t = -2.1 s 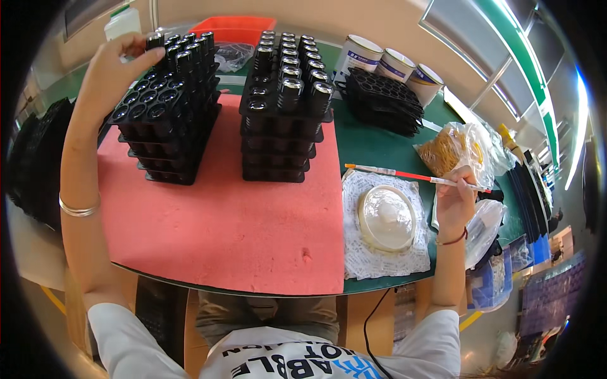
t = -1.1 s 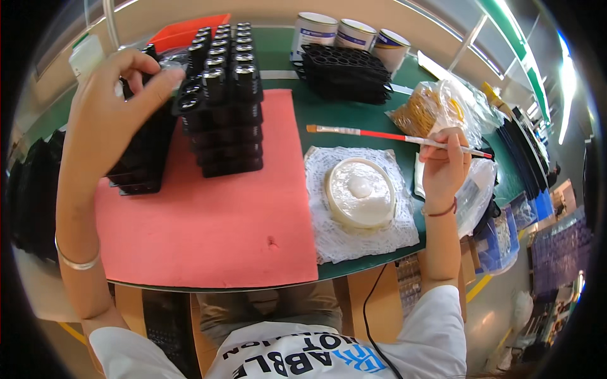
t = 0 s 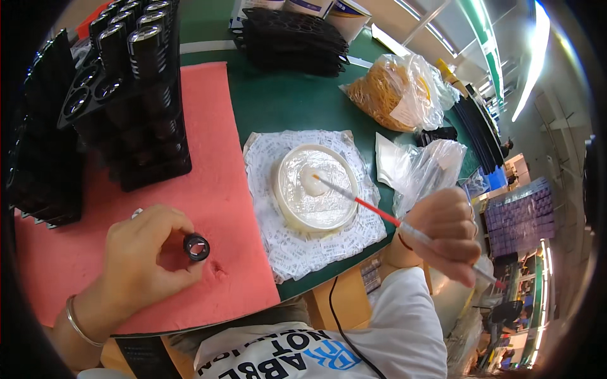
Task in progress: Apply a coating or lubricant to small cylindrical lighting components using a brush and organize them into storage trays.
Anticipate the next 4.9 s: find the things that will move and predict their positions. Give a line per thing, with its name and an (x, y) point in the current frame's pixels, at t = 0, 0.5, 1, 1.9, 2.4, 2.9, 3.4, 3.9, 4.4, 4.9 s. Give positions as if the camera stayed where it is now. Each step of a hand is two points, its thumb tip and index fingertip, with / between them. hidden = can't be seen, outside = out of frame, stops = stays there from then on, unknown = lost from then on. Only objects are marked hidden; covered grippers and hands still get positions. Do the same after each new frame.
red-handled paintbrush: (398, 224) (388, 233) (378, 156) (316, 164) (316, 167) (322, 156) (318, 183) (320, 171) (324, 175) (315, 191)
black cylindrical lighting component: (195, 248) (197, 245) (193, 227) (189, 192) (188, 194) (194, 200) (191, 197) (193, 198) (197, 198) (192, 203)
left hand: (189, 254)/(183, 234) (194, 254)/(188, 232) (186, 248)/(186, 221) (187, 215)/(187, 199) (187, 218)/(186, 199) (183, 222)/(188, 192) (193, 222)/(185, 201) (190, 223)/(189, 197) (191, 225)/(192, 194) (197, 229)/(182, 209)
right hand: (464, 290)/(440, 242) (455, 296)/(427, 252) (447, 109)/(429, 132) (420, 136)/(391, 147) (407, 153)/(378, 159) (400, 148)/(374, 152) (415, 159)/(384, 169) (408, 152)/(380, 159) (416, 151)/(388, 162) (414, 174)/(378, 179)

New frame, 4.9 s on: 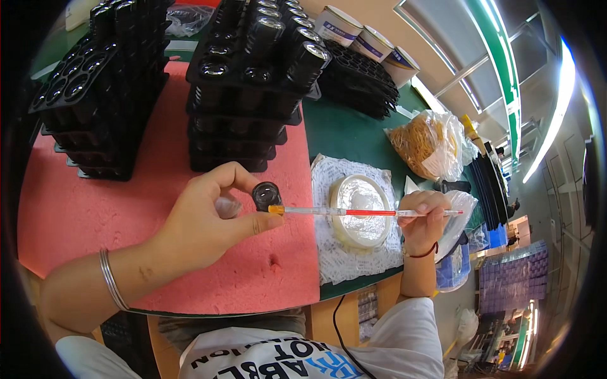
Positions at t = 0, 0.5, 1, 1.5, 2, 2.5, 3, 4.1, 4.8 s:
red-handled paintbrush: (368, 212) (372, 199) (383, 184) (392, 174) (393, 174) (398, 176) (405, 177) (422, 209) (386, 207)
black cylindrical lighting component: (267, 198) (268, 197) (275, 217) hidden (83, 22) stops
black cylindrical lighting component: (264, 37) (264, 37) (264, 37) (264, 37) (264, 37) (264, 37) (252, 38) (276, 236) (285, 209)
left hand: (275, 221)/(260, 200) (272, 217)/(266, 197) (268, 241)/(267, 204) unknown
right hand: (444, 211)/(417, 211) (440, 197)/(419, 199) (447, 187)/(428, 191) (448, 180)/(430, 182) (444, 179)/(428, 181) (446, 181)/(429, 182) (450, 172)/(432, 177) (481, 185)/(458, 203) (458, 204)/(432, 207)

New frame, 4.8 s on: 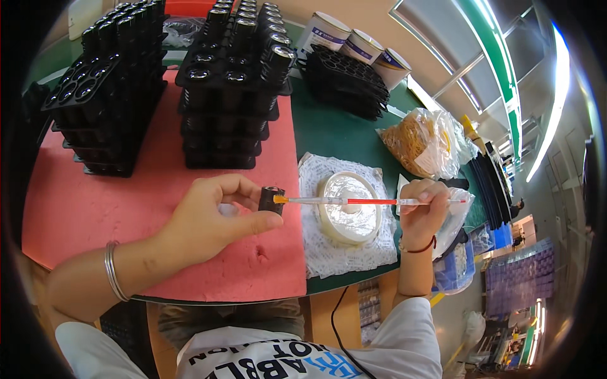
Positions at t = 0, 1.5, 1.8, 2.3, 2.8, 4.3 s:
red-handled paintbrush: (372, 201) (370, 195) (366, 197) (366, 190) (372, 186) (392, 169)
black cylindrical lighting component: (271, 202) (261, 186) (262, 189) (263, 187) (266, 190) hidden
left hand: (274, 224)/(266, 206) (267, 206)/(256, 194) (270, 207)/(257, 194) (266, 201)/(262, 188) (264, 203)/(271, 179) (207, 35)/(178, 17)
right hand: (446, 195)/(419, 199) (435, 204)/(420, 193) (426, 206)/(415, 197) (420, 199)/(411, 192) (424, 194)/(414, 186) (437, 170)/(425, 171)

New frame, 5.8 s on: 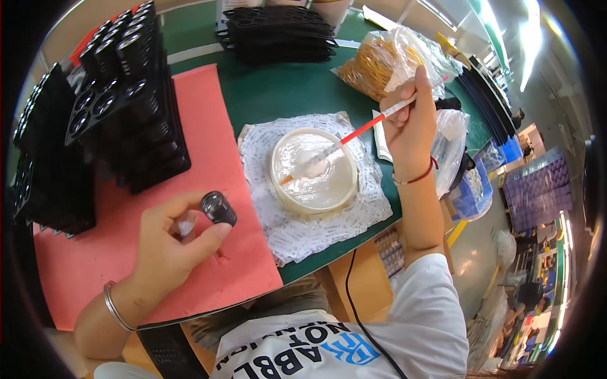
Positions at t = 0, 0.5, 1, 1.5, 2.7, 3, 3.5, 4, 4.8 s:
red-handled paintbrush: (358, 132) (336, 143) (331, 136) (331, 135) (326, 130) (335, 122) (326, 137) (332, 127) (337, 106)
black cylindrical lighting component: (219, 209) (213, 194) (211, 191) (206, 187) (208, 185) (208, 185) (208, 188) (217, 193) hidden
left hand: (225, 228)/(222, 205) (218, 214)/(215, 205) (215, 209)/(215, 200) (212, 202)/(212, 194) (208, 202)/(214, 182) (210, 200)/(212, 185) (216, 204)/(208, 198) (212, 207)/(216, 184) unknown
right hand: (426, 73)/(410, 99) (422, 102)/(395, 118) (408, 103)/(385, 116) (418, 119)/(398, 117) (387, 117)/(378, 116) (401, 105)/(390, 107) (397, 113)/(383, 114) (386, 110)/(377, 112) (401, 95)/(391, 100)

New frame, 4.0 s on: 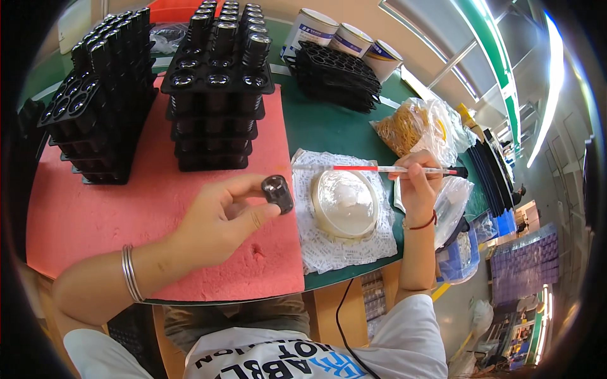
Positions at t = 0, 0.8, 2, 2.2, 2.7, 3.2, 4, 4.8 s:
red-handled paintbrush: (372, 169) (380, 153) (398, 171) (418, 188) (419, 196) (406, 187) (381, 174) (400, 168)
black cylindrical lighting component: (278, 193) (74, 55) hidden hidden hidden hidden hidden (82, 63)
black cylindrical lighting component: (224, 39) (224, 39) (214, 30) (241, 155) (248, 244) (244, 253) (266, 242) (272, 210)
left hand: (273, 204)/(276, 186) (77, 59)/(64, 66) (220, 36)/(195, 22) (245, 147)/(246, 128) (240, 250)/(245, 228) (239, 261)/(243, 238) (255, 254)/(262, 228) (261, 235)/(259, 209)
right hand: (416, 165)/(408, 165) (429, 156)/(420, 158) (446, 152)/(428, 158) (464, 163)/(441, 177) (468, 179)/(443, 193) (458, 152)/(439, 174) (425, 140)/(413, 156) (436, 141)/(424, 155)

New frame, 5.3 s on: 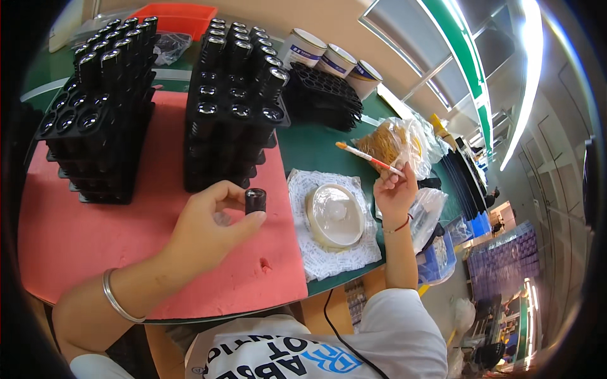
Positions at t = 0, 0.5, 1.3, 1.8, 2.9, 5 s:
red-handled paintbrush: (372, 159) (355, 208) (340, 207) stops
right hand: (410, 163)/(401, 169) (407, 191)/(390, 199) (395, 196)/(379, 204) (395, 198)/(378, 204) (387, 201)/(377, 203) (385, 208)/(381, 203)

